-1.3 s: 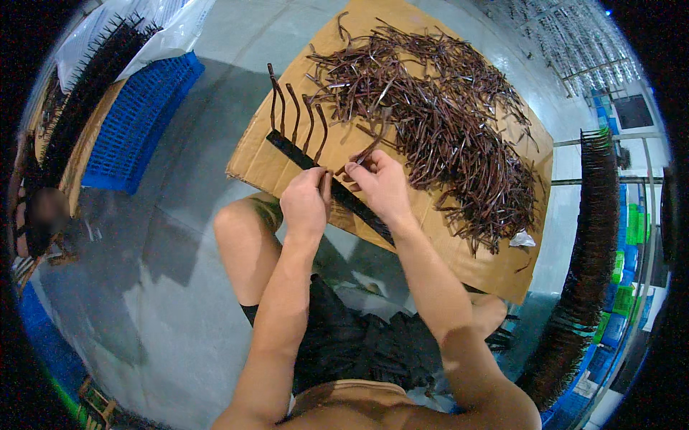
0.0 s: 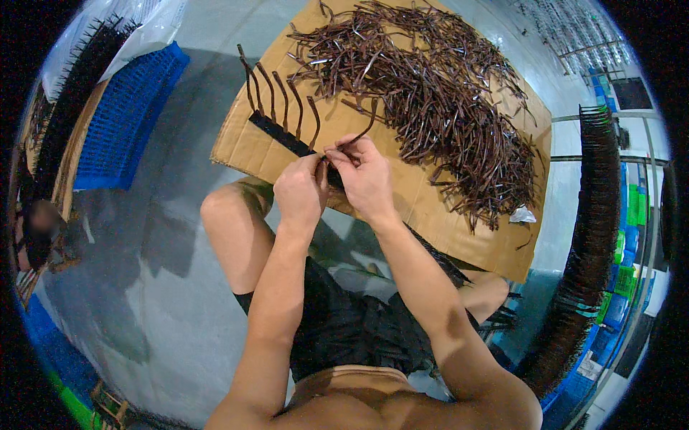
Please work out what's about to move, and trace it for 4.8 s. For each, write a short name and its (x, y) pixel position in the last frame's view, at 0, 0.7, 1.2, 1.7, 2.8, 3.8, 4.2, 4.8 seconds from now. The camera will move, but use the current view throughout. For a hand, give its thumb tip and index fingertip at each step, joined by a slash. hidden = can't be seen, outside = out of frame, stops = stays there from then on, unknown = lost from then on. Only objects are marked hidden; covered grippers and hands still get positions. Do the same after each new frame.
long black rack bar: (336, 178) (322, 167) (330, 173) (327, 171) (320, 166) (326, 163) (329, 166) (331, 171)
brown eyeglass temple arm: (317, 121) (285, 99) (287, 97) (280, 100) (262, 91) (287, 92) stops
brown eyeglass temple arm: (364, 131) (300, 112) (303, 107) (295, 112) (276, 100) (300, 103) stops
brown eyeglass temple arm: hidden (316, 123) (318, 118) (311, 122) (291, 110) (314, 114) stops
brown eyeglass temple arm: (360, 110) (357, 108) (356, 124) (340, 126) (303, 120) hidden hidden hidden
brown eyeglass temple arm: hidden hidden hidden hidden hidden (352, 131) (331, 121) (329, 122)
right hand: (333, 152)/(337, 145) (347, 123)/(353, 129) (335, 143)/(336, 138) (327, 153)/(330, 147) (362, 93)/(366, 94) (334, 142)/(333, 141) (335, 147)/(334, 143) (333, 154)/(339, 151)

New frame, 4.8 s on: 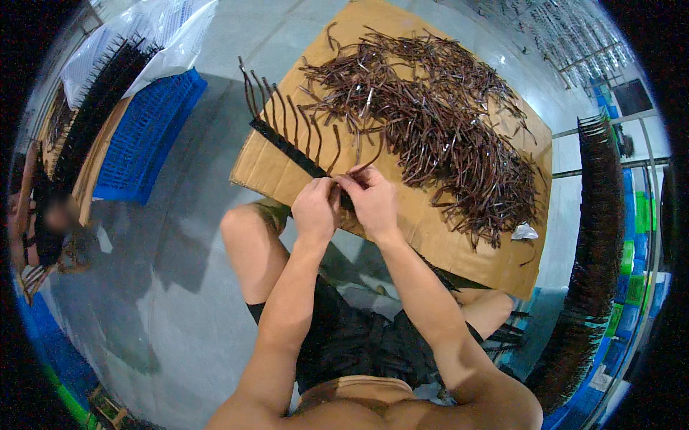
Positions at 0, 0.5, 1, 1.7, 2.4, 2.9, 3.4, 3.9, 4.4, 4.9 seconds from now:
long black rack bar: (340, 193) (332, 190) (329, 190) (330, 194) (324, 188) (334, 191) stops
brown eyeglass temple arm: (296, 120) (276, 118) (274, 112) (272, 113) (274, 114) (275, 115) (270, 111) (263, 108) stops
brown eyeglass temple arm: (309, 130) (287, 125) (286, 120) (284, 121) (280, 121) (287, 121) (280, 116) stops
brown eyeglass temple arm: (320, 140) (298, 131) (296, 127) (293, 128) (287, 126) (297, 129) (290, 122) stops
brown eyeglass temple arm: (338, 148) (316, 143) (315, 134) (311, 135) (304, 135) (314, 137) (306, 130) stops
brown eyeglass temple arm: (369, 162) (326, 154) (325, 146) (321, 146) (313, 147) (323, 148) (315, 140) stops
brown eyeglass temple arm: hidden (359, 151) (360, 158) (361, 156) (343, 162) (335, 158) (328, 148) stops
left hand: (336, 187)/(333, 185) (322, 177)/(316, 177) (327, 180)/(321, 174) (326, 180)/(322, 176) (324, 181)/(319, 177) (340, 196)/(334, 184) (338, 183)/(334, 178) (334, 179)/(326, 176) stops
right hand: (342, 178)/(348, 175) (362, 156)/(363, 150) (361, 160)/(363, 158) (335, 174)/(340, 169) (326, 179)/(329, 173) (374, 126)/(374, 125) (390, 183)/(390, 177) (382, 164)/(380, 158) (357, 163)/(366, 157) (358, 164)/(360, 168)

